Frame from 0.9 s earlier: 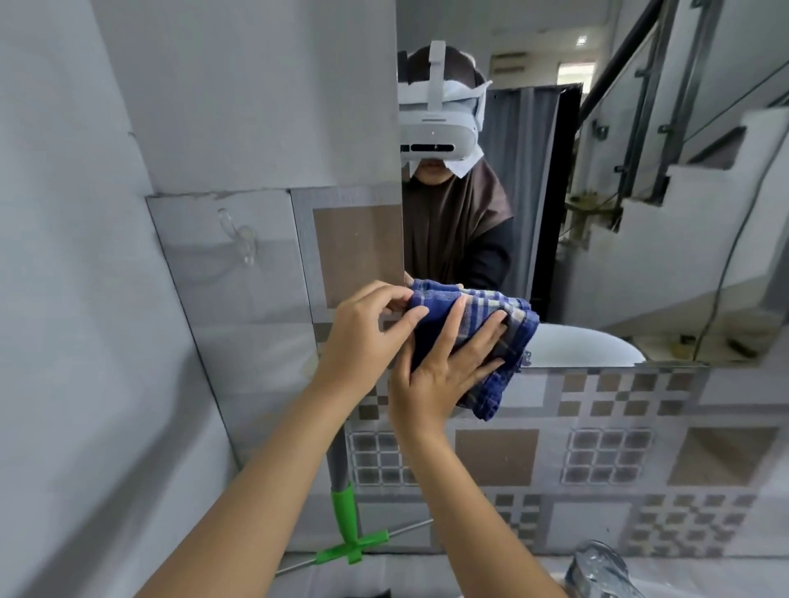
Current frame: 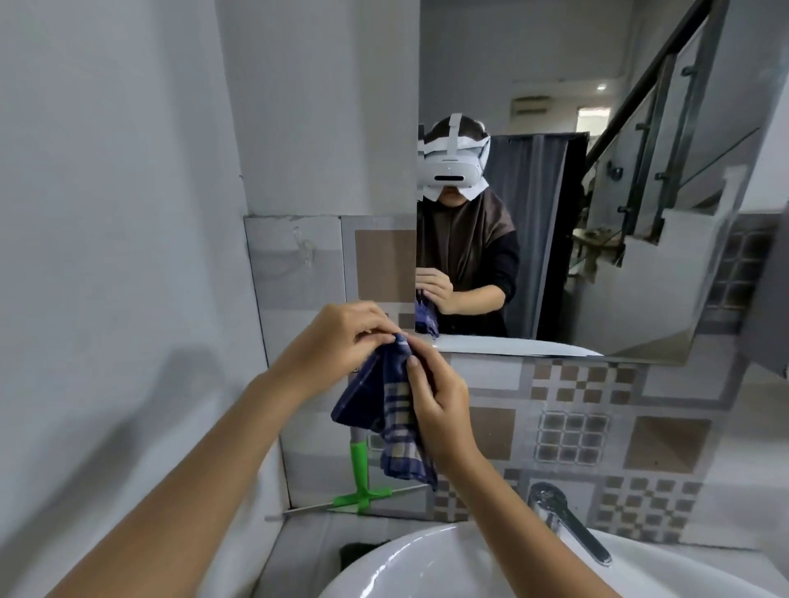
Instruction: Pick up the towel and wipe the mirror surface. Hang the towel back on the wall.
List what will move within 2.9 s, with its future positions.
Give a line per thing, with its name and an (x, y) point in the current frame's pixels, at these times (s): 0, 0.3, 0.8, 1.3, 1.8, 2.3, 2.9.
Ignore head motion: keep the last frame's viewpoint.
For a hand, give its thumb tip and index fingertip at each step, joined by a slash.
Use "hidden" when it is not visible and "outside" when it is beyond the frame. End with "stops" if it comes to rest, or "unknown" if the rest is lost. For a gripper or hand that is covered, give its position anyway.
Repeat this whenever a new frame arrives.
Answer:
blue plaid towel: (390, 407) (375, 420) (358, 377) (297, 256) (294, 276) (302, 279) (303, 281)
left hand: (391, 334)/(404, 327) (366, 353)/(372, 349) (327, 331)/(334, 317) (263, 211)/(276, 206) (290, 236)/(294, 227) (297, 260)/(298, 237) (294, 229)/(264, 187)
right hand: (412, 357)/(398, 333) (383, 365)/(386, 358) (377, 335)/(389, 326) (322, 212)/(319, 217) (307, 231)/(309, 227) (309, 248)/(311, 231) (340, 233)/(359, 189)

